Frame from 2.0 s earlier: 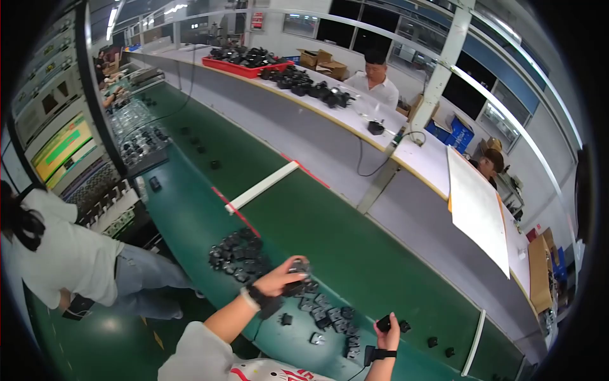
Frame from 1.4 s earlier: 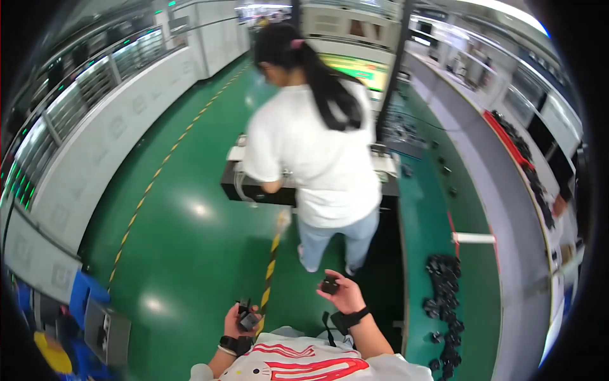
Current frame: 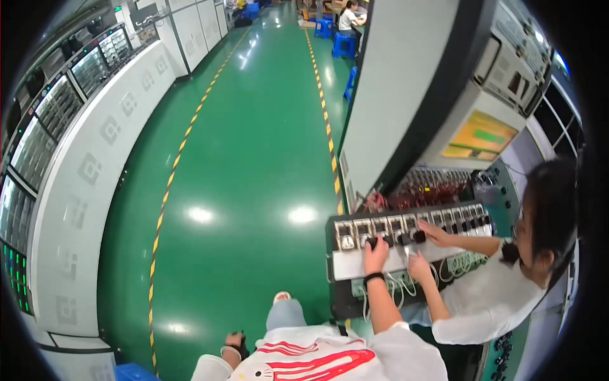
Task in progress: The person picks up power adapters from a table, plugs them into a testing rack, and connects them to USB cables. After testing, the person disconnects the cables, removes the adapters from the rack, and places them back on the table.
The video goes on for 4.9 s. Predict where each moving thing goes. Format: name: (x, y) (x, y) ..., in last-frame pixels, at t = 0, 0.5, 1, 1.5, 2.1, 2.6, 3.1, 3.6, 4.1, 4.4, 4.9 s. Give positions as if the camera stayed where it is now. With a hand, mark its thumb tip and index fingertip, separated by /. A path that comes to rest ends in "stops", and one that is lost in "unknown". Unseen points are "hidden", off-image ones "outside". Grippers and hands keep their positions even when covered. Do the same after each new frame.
black power adapter: hidden hidden (308, 286) (313, 265) (317, 267) (355, 244) stops
handful of black power adapters: (240, 340) (283, 270) (302, 286) (300, 267) (284, 271) (273, 273) (339, 231) (358, 228) (351, 235) stops
white USB cable: hidden hidden hidden hidden hidden (372, 295) (362, 294) (367, 313) (347, 285) (346, 273) (344, 271)
left hand: (244, 336)/(239, 332) (289, 269)/(285, 262) (308, 292)/(309, 281) (308, 274)/(310, 260) (310, 276)/(320, 263) (275, 260)/(281, 264) (339, 226)/(343, 224) (356, 232)/(358, 220) (351, 244)/(348, 223) stops
right hand: (367, 244)/(378, 235) (370, 251)/(381, 237) (311, 287)/(311, 286) (328, 268)/(320, 268) (318, 276)/(316, 265) (348, 246)/(365, 245) (355, 303)/(361, 298) (362, 321)/(368, 317) (360, 261)/(347, 266) (352, 262)/(344, 268) (350, 261)/(344, 265)

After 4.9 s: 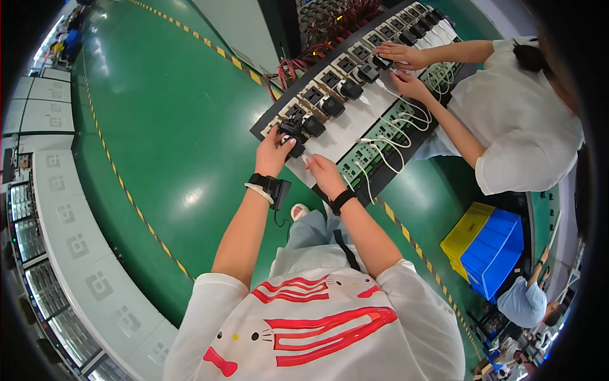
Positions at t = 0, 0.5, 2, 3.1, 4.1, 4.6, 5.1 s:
white USB cable: (312, 171) (313, 171) (327, 193) stops
white USB cable: (366, 181) (366, 181) (380, 201) (328, 154) (349, 140) (344, 137) (345, 135)
left hand: (292, 142)/(275, 126) (292, 143)/(274, 127) (313, 124)/(307, 107) (315, 130)/(312, 119) (332, 105)/(325, 96) (331, 107)/(326, 99) (329, 108)/(325, 101)
right hand: (309, 159)/(308, 166) (303, 167)/(311, 164) (382, 230)/(375, 211) (324, 140)/(324, 145) (345, 121)/(340, 126) (340, 122)/(338, 129) (340, 127)/(341, 123)

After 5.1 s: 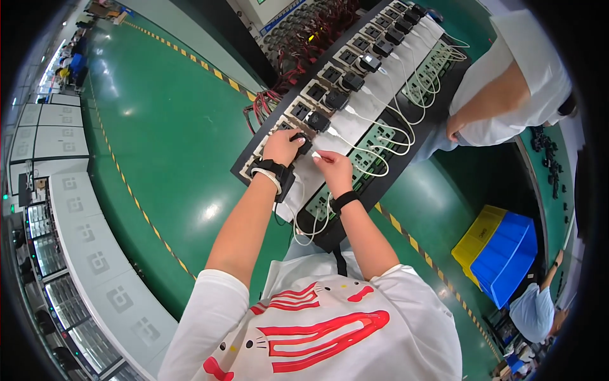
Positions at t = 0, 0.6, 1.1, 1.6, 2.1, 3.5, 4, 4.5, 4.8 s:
handful of black power adapters: hidden hidden hidden (216, 197) (245, 251) (320, 280) (340, 291) (409, 265) (450, 243)
white USB cable: (321, 167) (326, 165) (315, 202) (315, 202) (315, 202) hidden hidden hidden hidden
left hand: (302, 141)/(299, 132) (293, 143)/(287, 130) (260, 158)/(257, 151) (218, 193)/(215, 191) (245, 246)/(243, 246) (322, 279)/(323, 275) (342, 288)/(341, 285) (367, 254)/(363, 252) (445, 218)/(443, 218)
right hand: (315, 158)/(318, 153) (332, 158)/(337, 148) (357, 188)/(367, 185) (355, 190)/(371, 188) (353, 184)/(374, 184) outside outside (516, 319)/(520, 319) (499, 235)/(497, 234)

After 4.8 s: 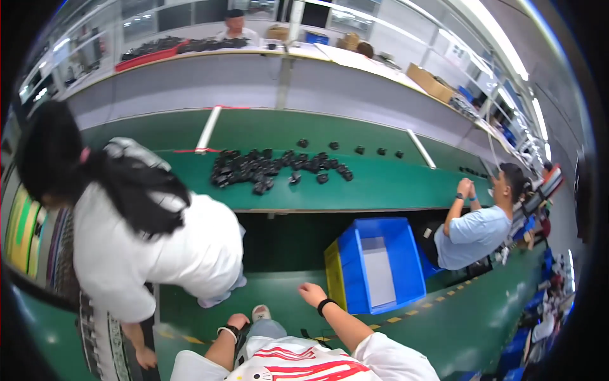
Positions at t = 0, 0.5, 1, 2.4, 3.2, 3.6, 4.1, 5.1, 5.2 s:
handful of black power adapters: (254, 344) (276, 270) hidden hidden hidden hidden hidden hidden hidden
bunch of black power adapters: hidden hidden hidden (318, 152) (311, 151) (297, 164) (265, 289) outside outside
black power adapter: hidden (398, 153) (398, 153) (398, 153) (378, 155) (371, 143) (277, 249) hidden hidden
left hand: (247, 323)/(248, 323) (281, 259)/(279, 266) (288, 142)/(280, 142) (323, 156)/(316, 152) (317, 153)/(309, 151) (303, 156)/(303, 155) (252, 300)/(251, 284) outside outside
right hand: (299, 292)/(300, 291) (351, 301)/(351, 305) (393, 175)/(395, 175) (367, 160)/(368, 154) (370, 160)/(375, 156) (373, 143)/(376, 140) (296, 267)/(280, 255) outside outside

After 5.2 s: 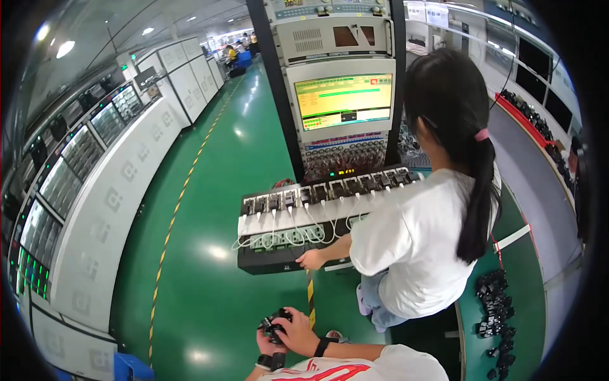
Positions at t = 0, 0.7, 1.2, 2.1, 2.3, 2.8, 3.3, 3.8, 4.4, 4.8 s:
bunch of black power adapters: (274, 326) (277, 295) (258, 290) (299, 304) (307, 297) (312, 281) (315, 282) (310, 280) stops
left hand: (260, 325)/(276, 318) (269, 291)/(284, 294) (251, 284)/(265, 285) (294, 298)/(302, 304) (304, 292)/(311, 297) (308, 278)/(315, 279) (312, 278)/(317, 278) (308, 277)/(313, 277) stops
right hand: (280, 332)/(275, 322) (276, 294)/(279, 286) (260, 287)/(263, 280) (303, 302)/(307, 297) (307, 297)/(310, 292) (311, 283)/(313, 278) (316, 282)/(319, 278) (314, 281)/(316, 277) stops

